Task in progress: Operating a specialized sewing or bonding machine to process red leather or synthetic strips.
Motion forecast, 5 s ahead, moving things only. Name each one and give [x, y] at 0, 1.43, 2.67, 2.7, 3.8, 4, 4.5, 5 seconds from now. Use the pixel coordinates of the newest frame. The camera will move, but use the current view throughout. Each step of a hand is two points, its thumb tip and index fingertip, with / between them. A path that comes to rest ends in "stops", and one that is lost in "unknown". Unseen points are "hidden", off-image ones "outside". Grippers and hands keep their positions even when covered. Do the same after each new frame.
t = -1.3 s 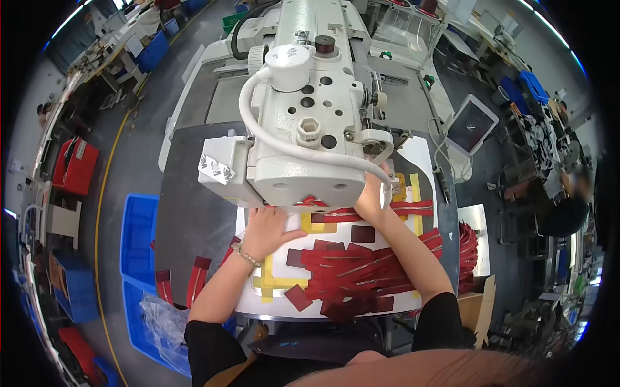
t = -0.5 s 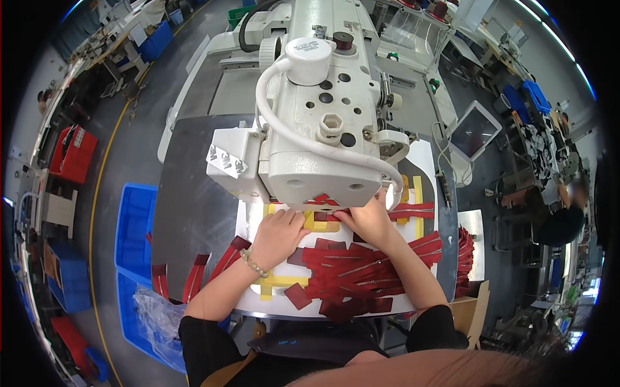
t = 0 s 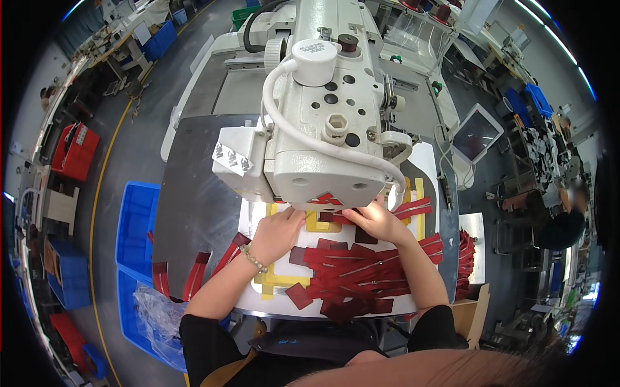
red zipper with leather end tab: [378, 215] [310, 282] [289, 278] [289, 278] [213, 278] [214, 286] [214, 286] [243, 259]
red zipper with leather end tab: [228, 255] [228, 255] [228, 255] [228, 255] [188, 283] [176, 290] [165, 256] [166, 236]
red zipper with leather end tab: [196, 276] [196, 276] [196, 276] [196, 276] hidden hidden [145, 254] hidden
left hand: [301, 222]/[299, 219] [307, 237]/[315, 241] [302, 252]/[303, 223] [303, 252]/[303, 223] [181, 283]/[170, 268] [170, 286]/[156, 273] [136, 263]/[125, 255] [250, 294]/[239, 260]
right hand: [344, 211]/[349, 211] [324, 333]/[289, 309] [324, 319]/[305, 309] [324, 318]/[305, 309] [331, 311]/[311, 304] [331, 310]/[311, 304] [328, 308]/[311, 302] [335, 307]/[316, 301]

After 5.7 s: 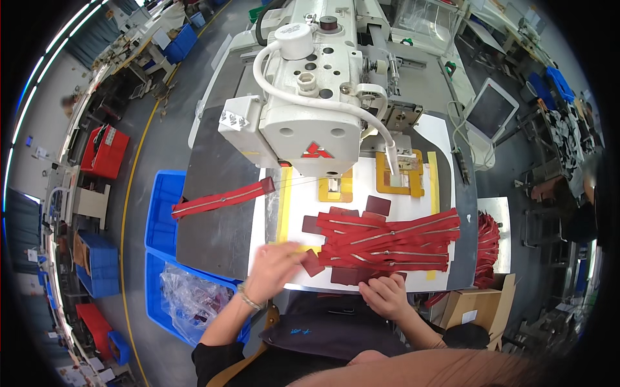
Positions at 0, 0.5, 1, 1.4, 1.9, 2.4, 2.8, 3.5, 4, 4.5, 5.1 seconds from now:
dark red leather square: [312, 262] [307, 280] [354, 245] [350, 216] stops
left hand: [298, 271]/[303, 256] [304, 290]/[315, 286] [347, 263]/[354, 257] [350, 226]/[346, 223] [347, 223]/[339, 223] [347, 222]/[344, 221] [346, 221]/[337, 222] [346, 220]/[336, 221] [347, 215]/[340, 221] [344, 218]/[348, 220] [343, 220]/[347, 221]
right hand: [366, 292]/[362, 285] [348, 293]/[345, 287] [362, 248]/[362, 246] [357, 222]/[356, 217] [351, 229]/[352, 224] [353, 225]/[355, 218] [350, 228]/[351, 221] stops

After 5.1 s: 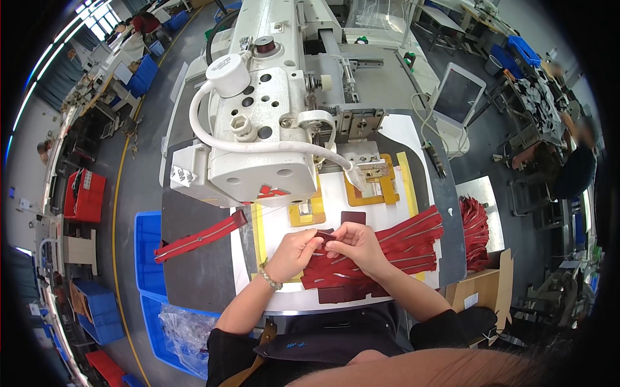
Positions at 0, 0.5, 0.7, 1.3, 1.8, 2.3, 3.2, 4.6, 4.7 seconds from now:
dark red leather square: [326, 236] [325, 235] [317, 238] [304, 209] [305, 208] [305, 209] hidden [305, 211] [305, 211]
left hand: [320, 240]/[324, 240] [320, 237]/[311, 243] [316, 249]/[304, 249] [301, 228]/[299, 212] [299, 228]/[303, 210] [295, 228]/[299, 215] [299, 232]/[300, 223] [337, 272]/[342, 256] [339, 270]/[343, 254]
right hand: [329, 245]/[332, 242] [329, 244]/[330, 239] [324, 249]/[329, 249] [304, 203]/[310, 209] [307, 207]/[315, 210] [333, 222]/[314, 214] [329, 224]/[314, 217] [410, 244]/[400, 236] [412, 244]/[403, 236]

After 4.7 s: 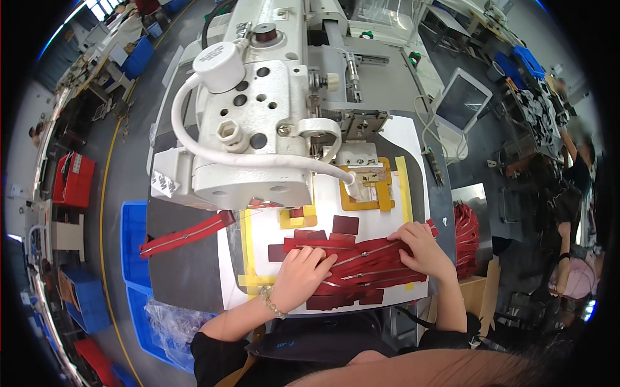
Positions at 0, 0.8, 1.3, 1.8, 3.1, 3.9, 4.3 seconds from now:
red zipper strip: [364, 254] [366, 259] [353, 217] [351, 208] [353, 205] [359, 204] [362, 203]
left hand: [327, 274]/[332, 258] [336, 281]/[346, 274] [315, 231]/[320, 215] [338, 267]/[329, 229] [344, 274]/[335, 225] [324, 275]/[323, 244] [327, 266]/[322, 239]
right hand: [403, 251]/[394, 243] [383, 258]/[383, 247] [394, 222]/[379, 206] [390, 212]/[377, 198] [361, 210]/[347, 185] [358, 234]/[343, 229] [366, 239]/[349, 234]

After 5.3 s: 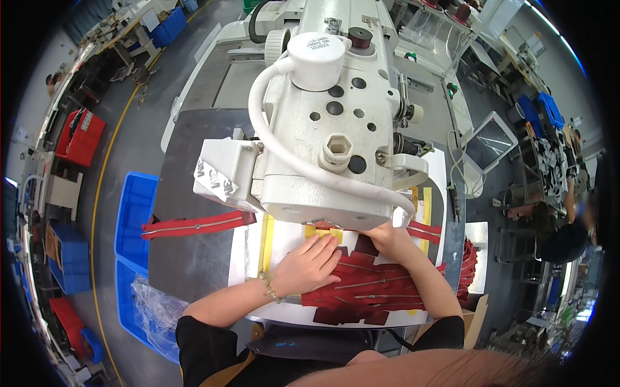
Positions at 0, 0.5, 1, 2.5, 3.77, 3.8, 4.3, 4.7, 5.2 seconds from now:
red zipper strip: [418, 230] [422, 231] [423, 231] [402, 230] [418, 231] [417, 230] [425, 231] stops
left hand: [336, 279]/[337, 253] [336, 280]/[337, 253] [333, 285]/[336, 256] [331, 290]/[343, 255] [293, 251]/[302, 239] [290, 250]/[300, 238] [298, 234]/[310, 222] [308, 239]/[322, 228] [311, 240]/[323, 228]
right hand: [372, 232]/[354, 223] [369, 235]/[354, 226] [366, 238]/[352, 225] [364, 261]/[358, 247] [347, 249]/[338, 235] [347, 248]/[339, 234] [352, 246]/[345, 232] [353, 246]/[348, 235] [346, 243]/[342, 234]

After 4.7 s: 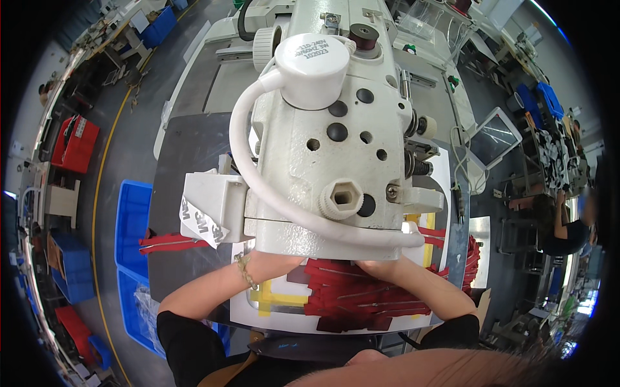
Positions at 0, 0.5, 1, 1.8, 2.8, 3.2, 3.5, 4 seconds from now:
red zipper strip: [430, 236] [426, 235] [392, 231] [392, 227] [394, 225] [398, 212] stops
left hand: [308, 247]/[322, 235] [311, 248]/[323, 235] [312, 249]/[314, 231] [305, 240]/[314, 224] [300, 239]/[308, 221] [300, 232]/[293, 211] [306, 228]/[310, 197] [299, 235]/[288, 221]
right hand: [354, 252]/[350, 241] [348, 250]/[343, 241] [340, 249]/[333, 233] [337, 244]/[331, 229] [333, 246]/[335, 239] [331, 234]/[332, 227] stops

